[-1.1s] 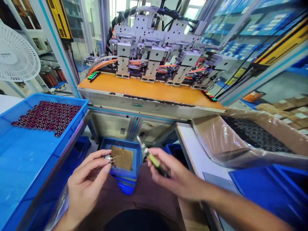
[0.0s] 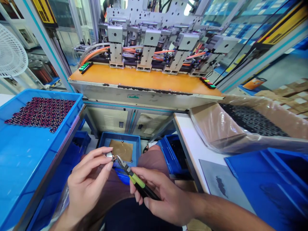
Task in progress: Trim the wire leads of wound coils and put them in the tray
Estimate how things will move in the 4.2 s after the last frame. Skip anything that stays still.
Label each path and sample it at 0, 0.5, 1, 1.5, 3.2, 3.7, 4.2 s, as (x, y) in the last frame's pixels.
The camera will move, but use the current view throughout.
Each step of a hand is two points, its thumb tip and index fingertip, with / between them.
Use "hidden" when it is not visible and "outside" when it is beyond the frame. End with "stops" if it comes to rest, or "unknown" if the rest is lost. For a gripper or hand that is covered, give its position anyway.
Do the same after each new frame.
green and black cutting pliers: (137, 180) (137, 176) (142, 181) (140, 182) (127, 60) hidden hidden
small wound coil: (110, 156) (112, 156) (116, 162) (115, 163) hidden hidden hidden
left hand: (108, 165)/(112, 160) (110, 164)/(114, 160) (112, 171)/(103, 167) (111, 172)/(104, 167) unknown
right hand: (142, 206)/(126, 171) (140, 198)/(132, 185) (152, 205)/(132, 171) (151, 208)/(129, 172) (166, 74)/(172, 71) outside outside

